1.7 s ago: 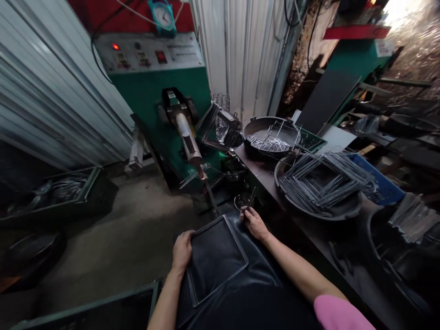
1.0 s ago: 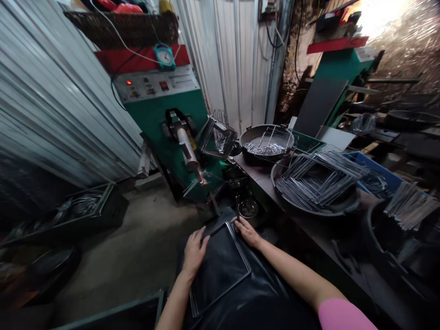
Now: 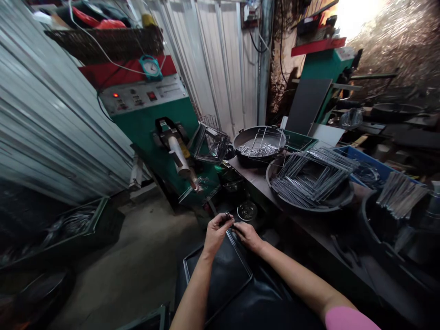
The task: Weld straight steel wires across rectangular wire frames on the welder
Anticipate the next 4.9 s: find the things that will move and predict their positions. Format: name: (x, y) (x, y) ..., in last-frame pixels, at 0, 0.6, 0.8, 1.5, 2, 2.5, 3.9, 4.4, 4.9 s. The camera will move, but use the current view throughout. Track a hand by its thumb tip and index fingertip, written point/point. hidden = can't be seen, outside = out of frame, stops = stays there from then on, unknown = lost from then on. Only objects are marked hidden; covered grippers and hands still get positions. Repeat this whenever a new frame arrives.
left hand: (233, 220)/(232, 218) (233, 220)/(232, 219) (235, 223)/(234, 220) (241, 228)/(239, 222) (243, 230)/(237, 224) (242, 230)/(238, 225) (233, 221)/(233, 221) (237, 223)/(237, 221) (237, 223)/(240, 219)
right hand: (233, 231)/(229, 229) (233, 232)/(230, 234) (232, 233)/(230, 235) (284, 193)/(287, 189) (282, 193)/(285, 191) (324, 228)/(319, 228) (237, 229)/(234, 219) (238, 230)/(234, 228) (235, 233)/(234, 232)

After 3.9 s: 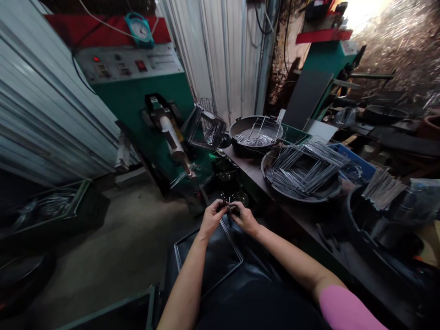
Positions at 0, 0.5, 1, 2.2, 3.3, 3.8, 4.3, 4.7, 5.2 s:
right hand: (230, 216)/(228, 206) (231, 217)/(227, 214) (228, 219)/(227, 219) (279, 186)/(280, 181) (289, 162)/(289, 161) unknown

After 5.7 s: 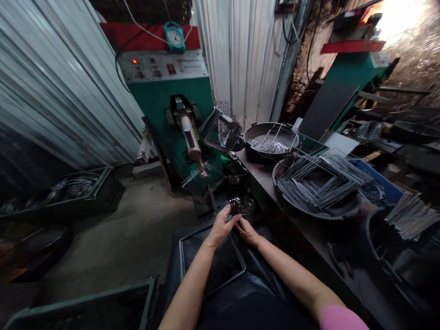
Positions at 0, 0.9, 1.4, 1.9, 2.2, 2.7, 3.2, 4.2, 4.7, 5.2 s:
left hand: (240, 214)/(241, 207) (241, 211)/(245, 208) (239, 207)/(244, 206) (237, 205)/(245, 202) (237, 206)/(245, 201) (243, 211)/(248, 211) (238, 210)/(240, 206) (239, 216)/(241, 211) (241, 217)/(244, 215) (243, 218)/(247, 215)
right hand: (233, 223)/(229, 215) (233, 225)/(233, 227) (234, 224)/(231, 219) (234, 224)/(233, 214) (239, 221)/(238, 213) (244, 204)/(241, 197) (231, 204)/(229, 199) (242, 204)/(239, 200) (242, 201)/(240, 201) unknown

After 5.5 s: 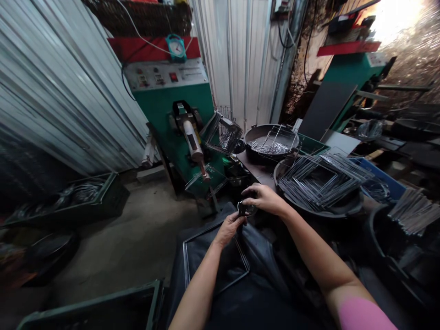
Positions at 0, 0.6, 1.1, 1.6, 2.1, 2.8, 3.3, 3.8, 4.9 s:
right hand: (243, 202)/(241, 195) (241, 194)/(238, 195) (300, 133)/(292, 137) (301, 229)/(303, 232) (302, 245)/(309, 245) (330, 238)/(325, 234) (338, 236)/(332, 234) (296, 205)/(293, 202) (282, 193)/(284, 192)

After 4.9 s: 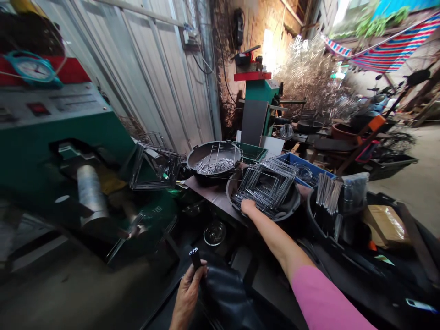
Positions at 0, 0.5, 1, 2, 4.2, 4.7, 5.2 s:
bundle of straight steel wires: (196, 259) (193, 259) (189, 255) (198, 255) (250, 205) (236, 214) (215, 247)
left hand: (203, 269)/(205, 263) (200, 269)/(202, 263) (197, 264)/(201, 259) (203, 273)/(206, 259) outside outside outside
right hand: (240, 207)/(242, 204) (245, 200)/(247, 198) (244, 187)/(241, 188) (189, 272)/(184, 268) (249, 204)/(250, 204) (231, 208)/(231, 208) unknown

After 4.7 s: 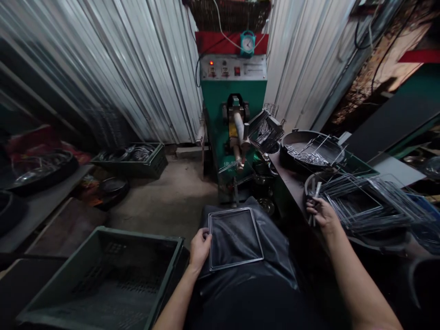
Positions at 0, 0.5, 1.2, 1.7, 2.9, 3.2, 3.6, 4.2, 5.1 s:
bundle of straight steel wires: (314, 204) (286, 211) (243, 221) (247, 216) (249, 206) (283, 192) (279, 199) (279, 203) (236, 218)
rectangular wire frame: (234, 238) (232, 237) (240, 191) (244, 186) (248, 177) (249, 181) (241, 177) (229, 175) (256, 184)
left hand: (210, 233)/(210, 229) (218, 248)/(217, 241) (222, 202)/(223, 199) (225, 198)/(226, 196) (228, 191)/(230, 191) (229, 191)/(230, 190) (221, 186)/(221, 184) (209, 185)/(210, 183) (235, 195)/(236, 195)

